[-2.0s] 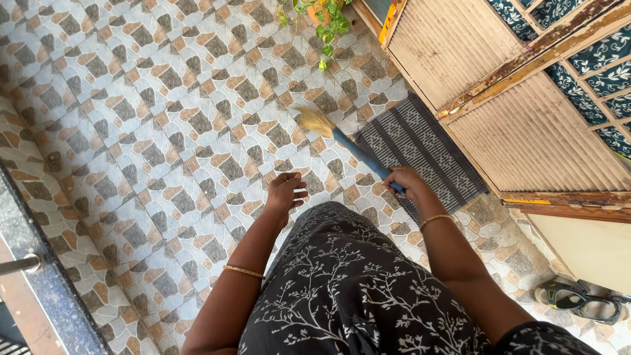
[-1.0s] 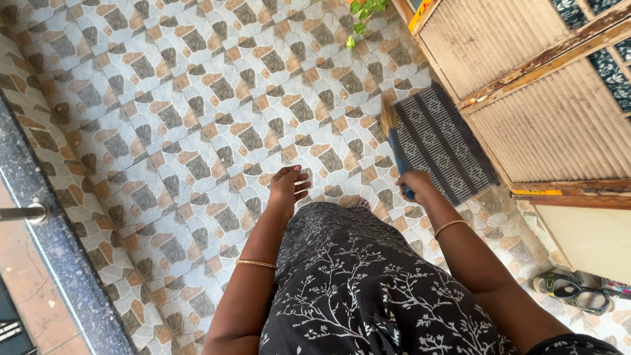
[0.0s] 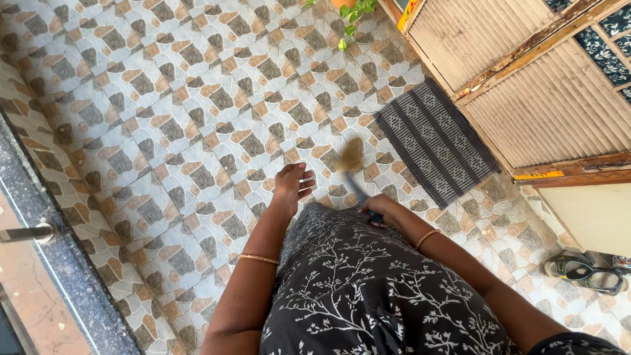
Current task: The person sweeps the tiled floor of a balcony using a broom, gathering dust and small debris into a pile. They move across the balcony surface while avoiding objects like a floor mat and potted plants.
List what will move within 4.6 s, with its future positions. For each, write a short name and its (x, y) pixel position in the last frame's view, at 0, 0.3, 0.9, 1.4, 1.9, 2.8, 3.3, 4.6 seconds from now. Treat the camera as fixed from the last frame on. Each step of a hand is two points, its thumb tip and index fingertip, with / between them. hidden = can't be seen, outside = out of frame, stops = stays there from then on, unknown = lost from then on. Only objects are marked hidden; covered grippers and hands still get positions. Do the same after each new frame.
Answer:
grass broom with blue handle: (355, 181) (346, 140) (375, 128) (439, 83) (418, 71) (438, 36) outside outside
left hand: (303, 165)/(305, 167) (313, 157)/(314, 158) (354, 130)/(354, 135) (356, 116)/(354, 121) (370, 86)/(368, 91) (351, 34)/(351, 41) (344, 13)/(343, 21) (342, 5)/(341, 14)
right hand: (361, 207)/(365, 209) (385, 179)/(383, 171) (410, 148)/(412, 149) (439, 105)/(442, 106) (452, 99)/(449, 96) (442, 53)/(445, 55) (438, 33)/(437, 32) (450, 3)/(447, 1)

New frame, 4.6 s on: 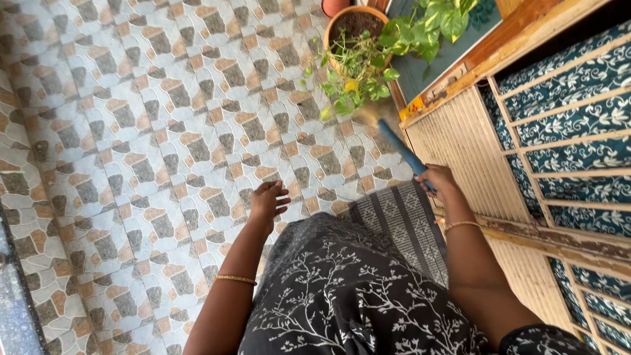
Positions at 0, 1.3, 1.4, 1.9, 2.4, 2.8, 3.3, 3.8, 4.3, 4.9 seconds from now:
grass broom with blue handle: (395, 142) (336, 161) (320, 166) (308, 192) (317, 185) (272, 185) (268, 222) (279, 213) (272, 180) (267, 167)
left hand: (280, 185)/(282, 185) (240, 209)/(244, 208) (237, 213)/(242, 211) (231, 221)/(236, 220) (228, 224)/(234, 223) (226, 223)/(232, 221) (220, 226)/(226, 224) (216, 227)/(222, 225) (216, 221)/(222, 219) (209, 214)/(215, 212)
right hand: (417, 179)/(417, 171) (347, 192)/(350, 191) (338, 190)/(340, 190) (320, 215)/(324, 214) (335, 222)/(340, 219) (316, 220)/(317, 212) (300, 231)/(304, 230) (298, 222)/(303, 220) (290, 197)/(296, 196) (287, 169)/(292, 171)

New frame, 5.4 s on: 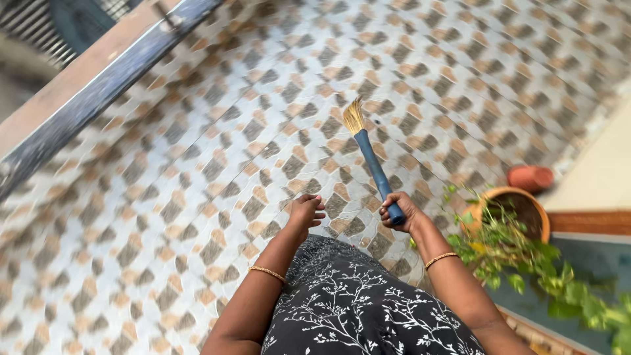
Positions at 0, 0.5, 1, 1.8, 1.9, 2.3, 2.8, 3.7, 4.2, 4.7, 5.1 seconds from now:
grass broom with blue handle: (370, 158) (329, 192) (283, 244) (341, 225) (332, 246) (392, 249) (341, 275) (320, 250) (373, 205) (249, 230) (220, 298)
left hand: (319, 198)/(320, 200) (287, 226)/(289, 226) (264, 266)/(266, 265) (274, 277)/(277, 278) (280, 270)/(282, 270) (287, 259)/(288, 258) (287, 259)/(287, 259) (288, 258)/(289, 259) (288, 271)/(290, 269) (297, 263)/(292, 270) (237, 315)/(243, 319)
right hand: (385, 204)/(386, 207) (352, 228)/(352, 226) (308, 273)/(316, 271) (357, 268)/(362, 262) (360, 279)/(359, 268) (416, 261)/(419, 262) (373, 291)/(371, 280) (355, 268)/(358, 264) (361, 236)/(366, 235) (294, 269)/(301, 277) (307, 255)/(292, 245)

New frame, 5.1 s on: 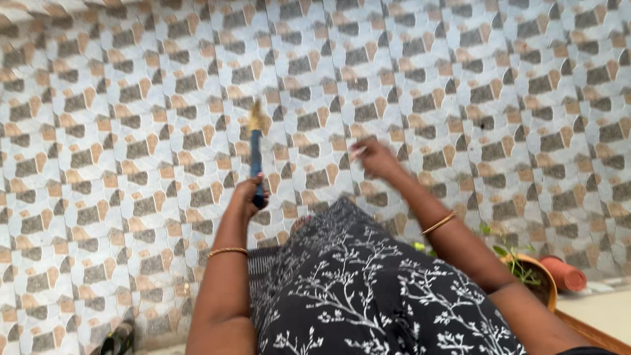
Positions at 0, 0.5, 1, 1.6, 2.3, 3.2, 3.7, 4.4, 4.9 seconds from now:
grass broom with blue handle: (256, 151) (369, 162) (245, 136) (365, 125) (329, 146) (324, 127) (266, 73) (345, 94) (273, 121)
left hand: (260, 174)/(261, 181) (349, 186)/(344, 195) (262, 159)/(262, 165) (340, 153)/(337, 162) (326, 167)/(322, 173) (321, 147)/(318, 153) (271, 104)/(271, 113) (308, 122)/(309, 129) (287, 142)/(285, 146)
right hand: (362, 163)/(354, 147) (410, 142)/(408, 141) (435, 144)/(432, 144) (406, 140)/(401, 137) (412, 124)/(408, 122) (399, 112)/(395, 111) (418, 111)/(414, 110) (420, 116)/(416, 114) (432, 130)/(428, 128)

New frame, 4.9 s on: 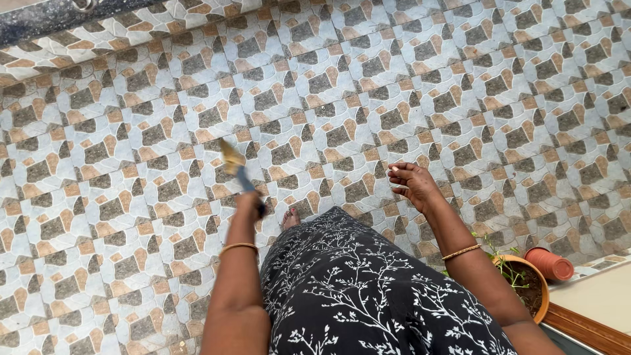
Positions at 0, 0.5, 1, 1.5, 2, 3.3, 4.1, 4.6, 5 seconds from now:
grass broom with blue handle: (242, 176) (315, 129) (249, 172) (290, 112) (271, 167) (315, 95) (307, 109) (203, 116) (277, 97)
left hand: (259, 194)/(258, 198) (287, 165)/(287, 174) (276, 186)/(274, 190) (276, 150)/(275, 156) (290, 189)/(285, 192) (286, 125)/(284, 132) (278, 137)/(277, 140) (224, 134)/(224, 138) (254, 121)/(257, 128)
right hand: (395, 171)/(391, 168) (392, 161)/(388, 160) (410, 169)/(408, 168) (399, 161)/(396, 159) (390, 163)/(388, 161) (381, 154)/(381, 153) (365, 151)/(366, 150) (338, 112)/(338, 113) (332, 79)/(332, 80)

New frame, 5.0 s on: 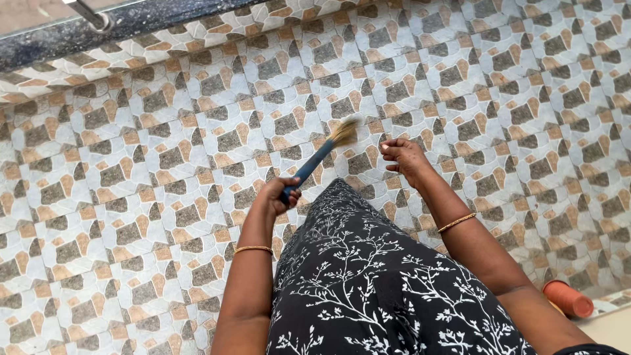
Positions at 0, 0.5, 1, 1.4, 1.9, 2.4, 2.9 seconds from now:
grass broom with blue handle: (319, 156) (223, 145) (320, 115) (234, 125) (321, 93) (293, 115) (365, 86)
left hand: (296, 182)/(297, 187) (236, 168)/(236, 172) (277, 149)/(277, 154) (245, 147)/(246, 151) (283, 128)/(284, 136) (296, 141)/(295, 147) (338, 121)/(342, 128)
right hand: (383, 148)/(382, 147) (391, 146)/(390, 145) (397, 138)/(395, 136) (405, 142)/(403, 141) (391, 125)/(391, 124) (383, 121)/(382, 123) (339, 121)/(337, 125)

